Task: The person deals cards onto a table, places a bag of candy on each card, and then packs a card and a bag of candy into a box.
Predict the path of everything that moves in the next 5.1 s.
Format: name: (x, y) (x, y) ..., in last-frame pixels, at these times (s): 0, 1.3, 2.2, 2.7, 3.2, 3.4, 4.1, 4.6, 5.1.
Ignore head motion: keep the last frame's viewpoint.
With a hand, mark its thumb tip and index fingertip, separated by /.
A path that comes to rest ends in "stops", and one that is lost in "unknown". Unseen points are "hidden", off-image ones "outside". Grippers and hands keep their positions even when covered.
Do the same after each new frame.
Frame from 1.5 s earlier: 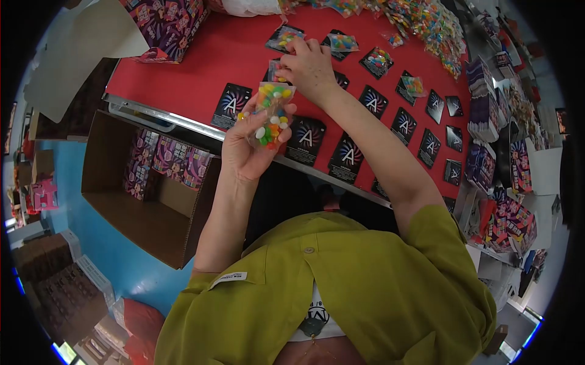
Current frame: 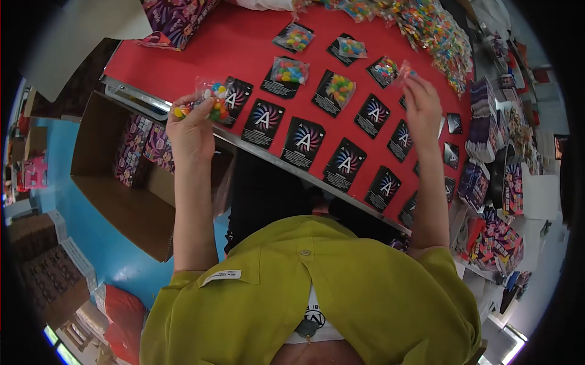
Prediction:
bag of colorful candy: (408, 73) (378, 115) stops
bag of colorful candy: (186, 110) (257, 130) (280, 118) (262, 115) (265, 123) stops
left hand: (208, 100)/(197, 95) (218, 113)/(237, 99) (281, 135)/(266, 126) (262, 130)/(262, 118) (268, 123)/(264, 112) (282, 113)/(282, 102) (383, 79)/(387, 71) (387, 105)/(395, 90) (393, 127)/(408, 125)
right hand: (406, 89)/(406, 79) (274, 127)/(259, 113) (291, 115)/(289, 107) (271, 116)/(280, 110) (431, 59)/(449, 48) (427, 51)/(442, 36) (460, 75)/(469, 57) (386, 168)/(383, 140) (450, 157)/(459, 137)

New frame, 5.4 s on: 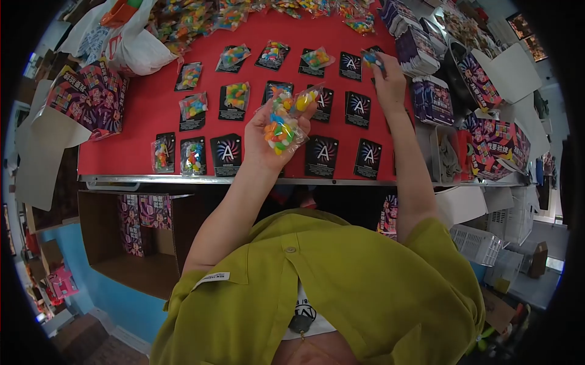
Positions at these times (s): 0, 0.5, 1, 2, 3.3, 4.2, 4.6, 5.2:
bag of colorful candy: (370, 60) (364, 57) (362, 66) (349, 64) stops
bag of colorful candy: hidden hidden (393, 31) (381, 53) stops
bag of colorful candy: (307, 99) (302, 103) (296, 104) (310, 107) (388, 87) stops
bag of colorful candy: hidden hidden hidden hidden (283, 155) (321, 97) stops
bag of colorful candy: hidden hidden hidden hidden hidden (265, 144) (269, 155) (269, 155)
bag of colorful candy: hidden hidden hidden hidden hidden (231, 176) (229, 165) (228, 153)
left hand: (270, 98)/(287, 89) (266, 101)/(281, 91) (260, 101)/(277, 92) (271, 107)/(290, 98) (290, 113)/(306, 117) (229, 164)/(227, 151) (229, 161)/(214, 140) (220, 157)/(217, 139)
right hand: (374, 64)/(379, 53) (375, 61)/(371, 49) (391, 44)/(388, 32) (351, 71)/(353, 61) (292, 171)/(285, 146) (267, 137)/(262, 119) (242, 153)/(239, 135) (234, 140)/(230, 127)

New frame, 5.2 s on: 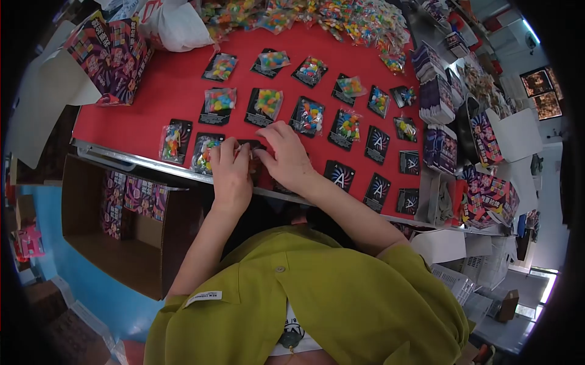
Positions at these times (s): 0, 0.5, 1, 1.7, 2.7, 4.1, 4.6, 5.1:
bag of colorful candy: (251, 160) (246, 148) (251, 159) stops
bag of colorful candy: hidden hidden hidden (360, 159) (414, 162) stops
bag of colorful candy: hidden hidden hidden (333, 164) (349, 191) (370, 195) (376, 194) (376, 194)
bag of colorful candy: hidden hidden hidden hidden (357, 172) (363, 171) (360, 169) (366, 153)
left hand: (241, 161)/(245, 142) (254, 166)/(256, 152) (272, 148)/(268, 119) (358, 152)/(361, 143) (375, 182)/(375, 177) (378, 181)/(383, 164) (373, 176)/(371, 165) (375, 157)/(379, 144)
right hand: (261, 148)/(261, 134) (357, 37)/(373, 23) (370, 43)/(377, 31) (377, 183)/(383, 166) (405, 181)/(409, 168) (368, 190)/(378, 169) (372, 189)/(375, 172) (383, 168)/(381, 155)

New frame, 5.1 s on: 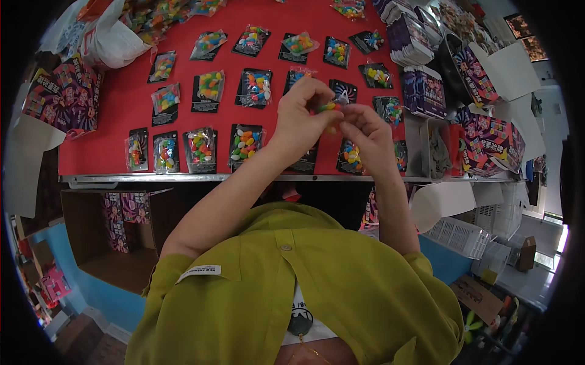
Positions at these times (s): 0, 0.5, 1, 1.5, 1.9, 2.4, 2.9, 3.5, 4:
bag of colorful candy: (328, 110) (344, 96) stops
bag of colorful candy: hidden hidden outside (302, 144) (304, 153) stops
small purple printed box: hidden hidden hidden hidden (436, 91) (426, 86) (426, 86) (422, 86) (304, 154)
left hand: (332, 114)/(331, 97) (209, 70)/(200, 63) (203, 102)/(196, 93) (267, 126)/(273, 114) (294, 163)/(303, 154) (293, 163)/(301, 155) (323, 150)/(336, 123) (313, 148)/(322, 124) (330, 168)/(336, 128)
right hand: (344, 124)/(340, 110) (343, 88)/(348, 84) outside (321, 159)/(311, 139) (331, 163)/(334, 141) (419, 86)/(444, 85) (425, 91)/(445, 83) (429, 67)/(435, 73) (311, 96)/(316, 97)

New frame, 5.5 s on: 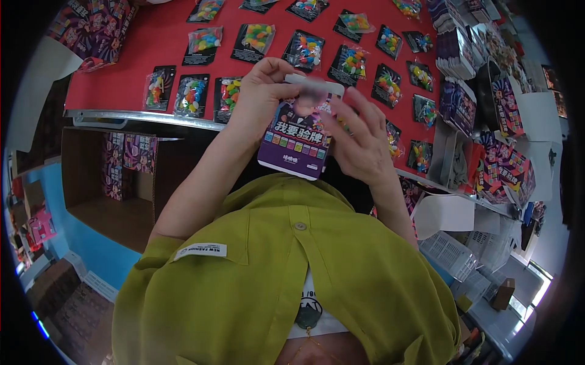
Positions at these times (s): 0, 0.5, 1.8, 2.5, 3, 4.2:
bag of colorful candy: (340, 126) (340, 126) (340, 126) (340, 126) (340, 126) (385, 97)
black card with letter A: (337, 126) (337, 126) (337, 126) (337, 126) (337, 126) (377, 102)
small purple printed box: (300, 130) (336, 85) (340, 88) (340, 88) (337, 90) (299, 83)
left hand: (300, 86)/(294, 67) (315, 70)/(326, 69) (327, 92)/(331, 74) (324, 84)/(334, 76) (313, 98)/(329, 86) (311, 90)/(316, 75)
right hand: (340, 134)/(328, 113) (343, 103)/(345, 90) (349, 98)/(346, 81) (353, 90)/(350, 78) (351, 102)/(348, 84) (390, 103)/(393, 91)

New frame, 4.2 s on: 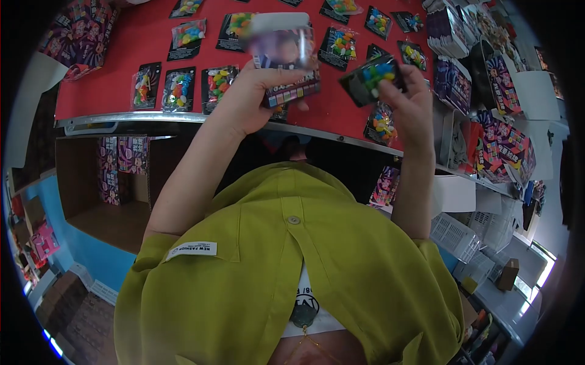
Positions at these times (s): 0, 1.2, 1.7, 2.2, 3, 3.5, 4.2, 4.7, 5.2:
bag of colorful candy: (378, 76) (354, 97) (360, 108) (365, 120) hidden hidden hidden hidden hidden
black card with letter A: (370, 81) (348, 100) hidden hidden hidden hidden hidden hidden hidden
small purple printed box: (285, 62) (360, 102) (358, 114) (358, 118) (357, 120) (358, 124) (363, 115) (106, 64) (107, 72)
small purple printed box: hidden hidden hidden hidden hidden hidden (469, 88) (452, 76) (452, 78)
left hand: (299, 71)/(303, 57) (355, 112)/(362, 88) (344, 98)/(358, 93) (340, 104)/(356, 97) (338, 112)/(352, 105) (345, 124)/(349, 112) (356, 139)/(369, 97) (123, 67)/(104, 47) (119, 56)/(104, 44)
right hand: (384, 81)/(386, 69) (358, 105)/(360, 97) (366, 115)/(360, 107) (379, 117)/(375, 103) (369, 124)/(371, 113) (365, 131)/(368, 111) (368, 116)/(375, 100) (451, 84)/(460, 85) (468, 79)/(472, 78)

